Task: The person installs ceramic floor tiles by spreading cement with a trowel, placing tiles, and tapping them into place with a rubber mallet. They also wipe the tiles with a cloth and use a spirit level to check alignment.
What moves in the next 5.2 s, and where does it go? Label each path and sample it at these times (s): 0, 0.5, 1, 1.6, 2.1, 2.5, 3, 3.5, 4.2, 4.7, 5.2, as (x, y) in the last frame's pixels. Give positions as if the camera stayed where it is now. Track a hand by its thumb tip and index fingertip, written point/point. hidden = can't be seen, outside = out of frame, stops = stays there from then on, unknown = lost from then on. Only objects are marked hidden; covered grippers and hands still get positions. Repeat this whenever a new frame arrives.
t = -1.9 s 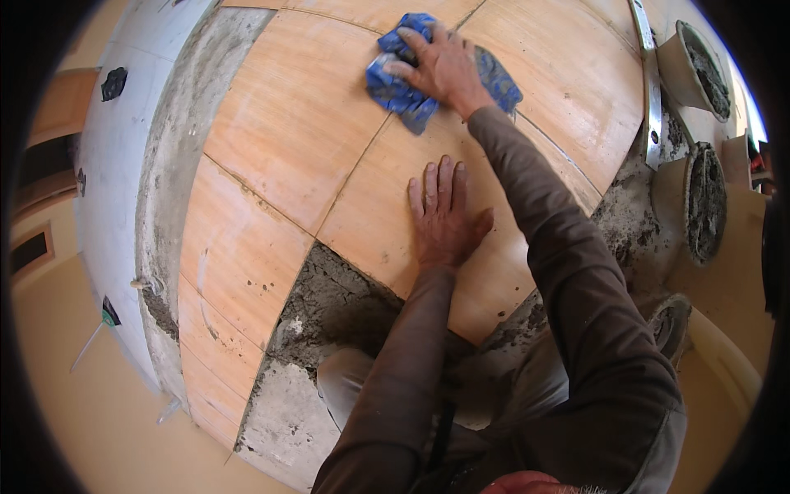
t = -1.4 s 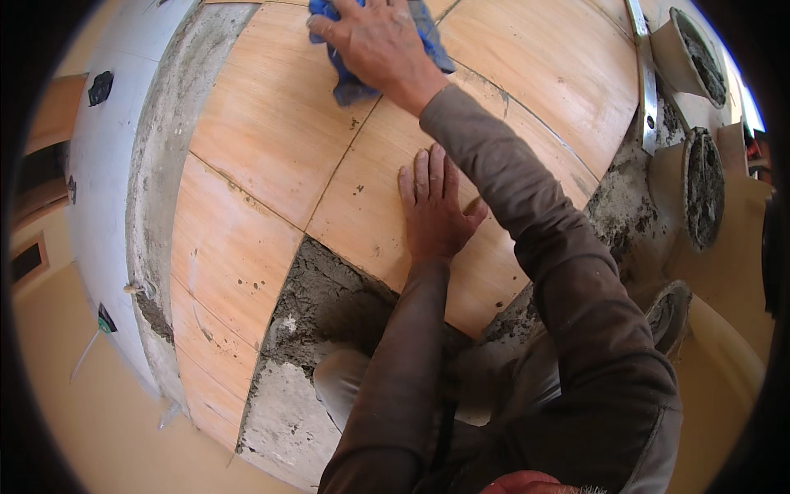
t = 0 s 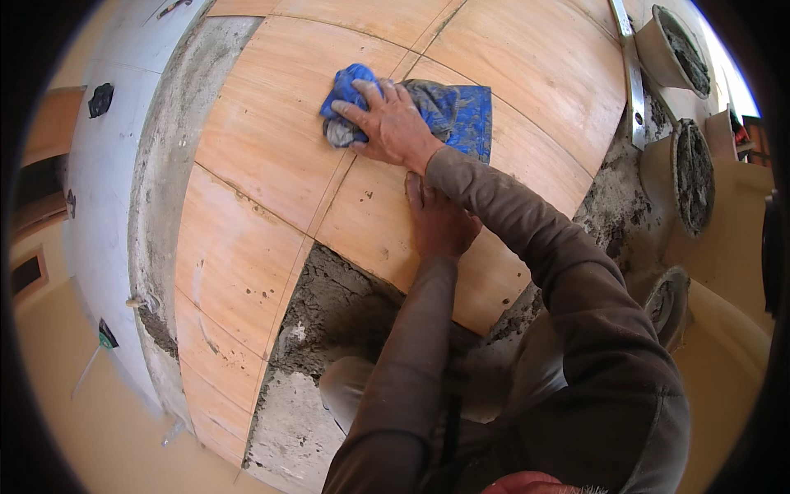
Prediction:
blue cloth: (405, 114) (481, 59) (426, 100) (460, 70) outside (444, 14) (343, 53) (370, 50) (327, 69) (487, 11) (312, 185)
left hand: (484, 203)/(452, 163) (489, 198)/(458, 156) (486, 205)/(457, 165) (487, 205)/(454, 163) (488, 202)/(458, 161) (491, 203)/(462, 164) (480, 214)/(463, 174) (492, 205)/(461, 162) (478, 214)/(453, 182) (486, 204)/(455, 162) (471, 198)/(450, 160)
right hand: (360, 145)/(346, 106) (422, 55)/(421, 33) (383, 96)/(375, 72) (418, 72)/(409, 48) outside outside (316, 51)/(330, 23) (367, 51)/(372, 34) (304, 105)/(301, 64) (439, 7)/outside (327, 225)/(291, 203)

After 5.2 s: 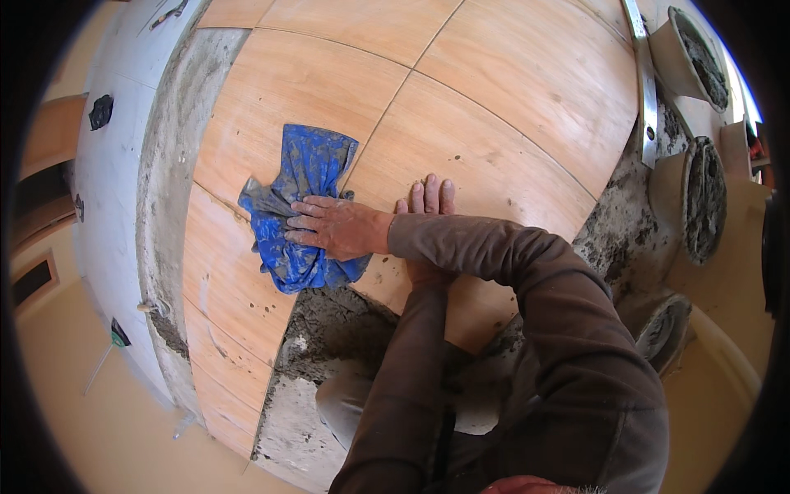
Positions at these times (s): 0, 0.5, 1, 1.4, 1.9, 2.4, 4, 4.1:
blue cloth: (305, 210) (517, 11) (602, 32) outside (593, 22) (498, 143) (445, 281) (458, 292)
left hand: (464, 219)/(442, 182) (477, 228)/(444, 186) (475, 228)/(442, 187) (474, 233)/(441, 191) (473, 231)/(440, 189) (453, 221)/(432, 187) (344, 470)/(319, 449) (347, 471)/(321, 449)
right hand: (321, 248)/(285, 229) (538, 16)/outside (595, 39)/(616, 41) outside (597, 27)/(611, 26) (498, 162)/(500, 119) (456, 296)/(432, 283) (471, 306)/(450, 294)

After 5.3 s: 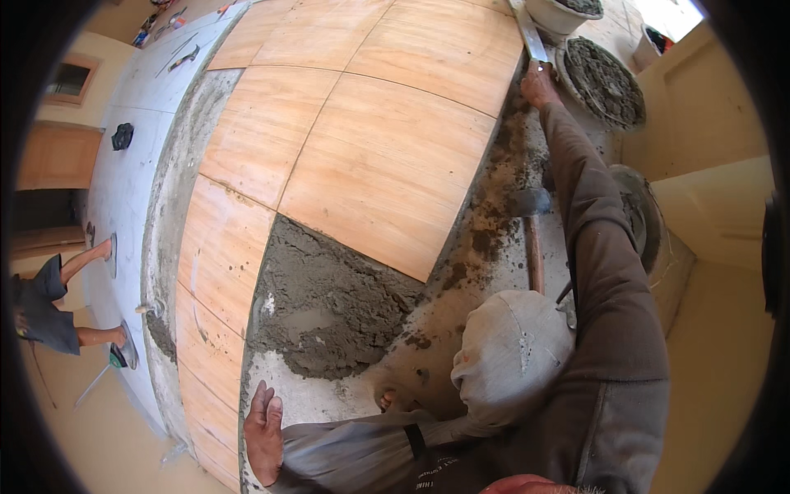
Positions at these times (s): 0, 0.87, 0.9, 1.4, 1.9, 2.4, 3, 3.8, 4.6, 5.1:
aluminium spirit level: (526, 22) outside outside (112, 295) (142, 382) (62, 350) (132, 210) (410, 116) stops
left hand: (277, 398)/(264, 383) (283, 307)/(260, 271) (290, 306)/(262, 268) (264, 466)/(161, 396) (91, 447)/(85, 426) unknown
right hand: (524, 75)/(531, 62) (496, 60)/(462, 69) (482, 60)/(443, 72) (272, 306)/(275, 313) (381, 293)/(351, 279) (204, 416)/(176, 357) (268, 285)/(253, 247) (548, 220)/(553, 202) (548, 229)/(553, 214) (549, 232)/(555, 219)

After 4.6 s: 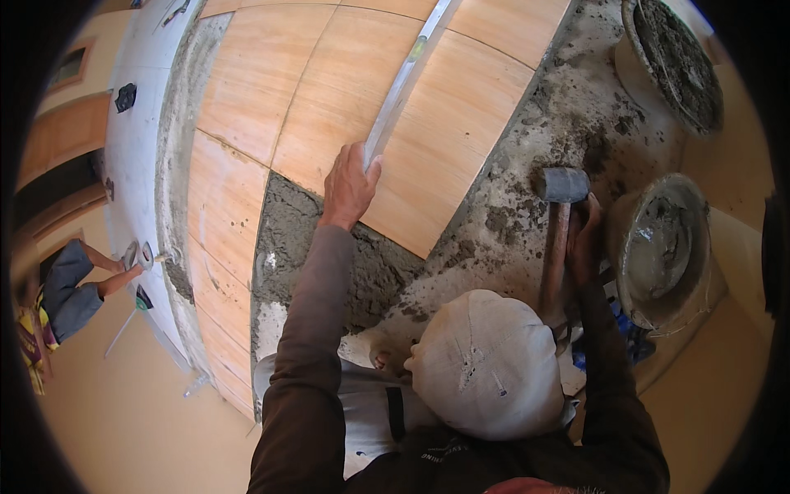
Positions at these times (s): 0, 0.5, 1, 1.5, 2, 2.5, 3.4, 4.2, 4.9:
aluminium spirit level: (416, 52) (416, 51) (413, 52) (412, 54) (423, 7) stops
left hand: (380, 159)/(364, 147) (380, 160)/(365, 148) (376, 160)/(364, 148) (374, 161)/(363, 149) (387, 91)/(370, 76) (505, 75)/(489, 38) (441, 154)/(423, 115) (157, 278)/(150, 252) (148, 317)/(143, 287)
right hand: (576, 211)/(586, 194) (577, 214)/(587, 199) (575, 212)/(584, 196) (570, 213)/(579, 195) (568, 207)/(577, 189) (565, 212)/(575, 194) (572, 206)/(581, 187) (559, 238)/(570, 214) (532, 320)/(554, 303)

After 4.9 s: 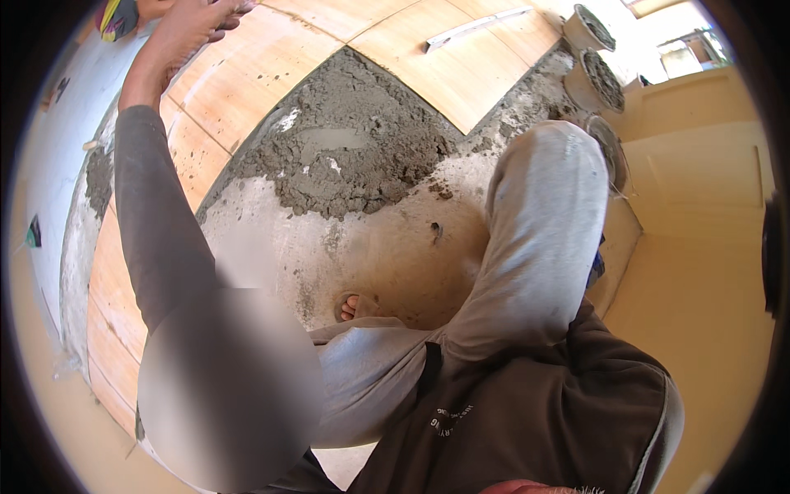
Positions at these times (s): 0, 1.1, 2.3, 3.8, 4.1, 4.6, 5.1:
rubber mallet with wooden handle: hidden (575, 245) (574, 309) stops
bucket of thin cement slurry: (607, 154) (607, 154) (606, 160) hidden hidden (613, 247) (613, 247)
bucket of thick mortar: (596, 82) (596, 82) (596, 82) (600, 86) (590, 88) (579, 131) (542, 173)
left hand: outside (124, 67)/(127, 65) (256, 48)/(250, 37) (85, 297)/(79, 277) (110, 146)/(106, 144) outside (96, 118)/(111, 82)
right hand: (528, 220)/(537, 213) (556, 262)/(578, 255) (618, 201)/(606, 202) (602, 100)/(593, 93) (598, 109)/(592, 100) (590, 164)/(579, 155) (537, 229)/(523, 228)

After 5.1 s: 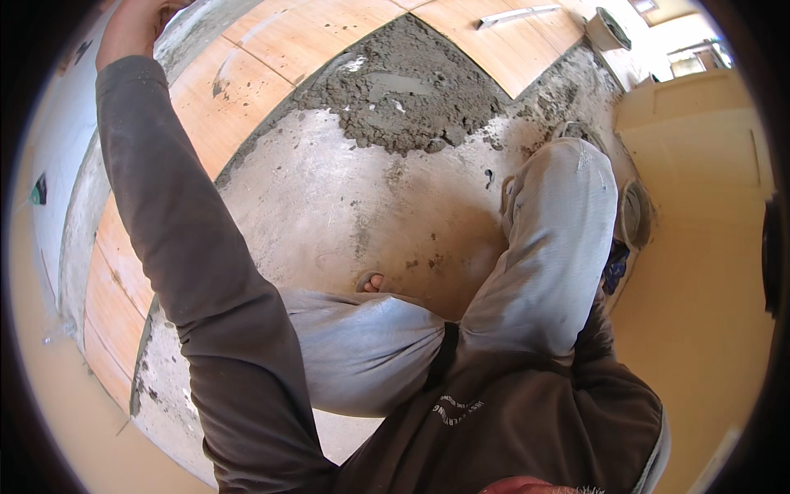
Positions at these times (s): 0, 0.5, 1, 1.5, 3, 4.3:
bucket of thick mortar: (578, 136) (584, 168) stops
cement trowel: (602, 279) (602, 279) (602, 279) (602, 300) (609, 196) (590, 184)
left hand: outside outside outside (432, 1)/outside (447, 104)/(424, 89) (551, 176)/(537, 180)
right hand: (571, 189)/(559, 187) (577, 247)/(570, 254) (582, 292)/(585, 297) (583, 319)/(587, 319) (609, 220)/(606, 219) (603, 212)/(605, 201)

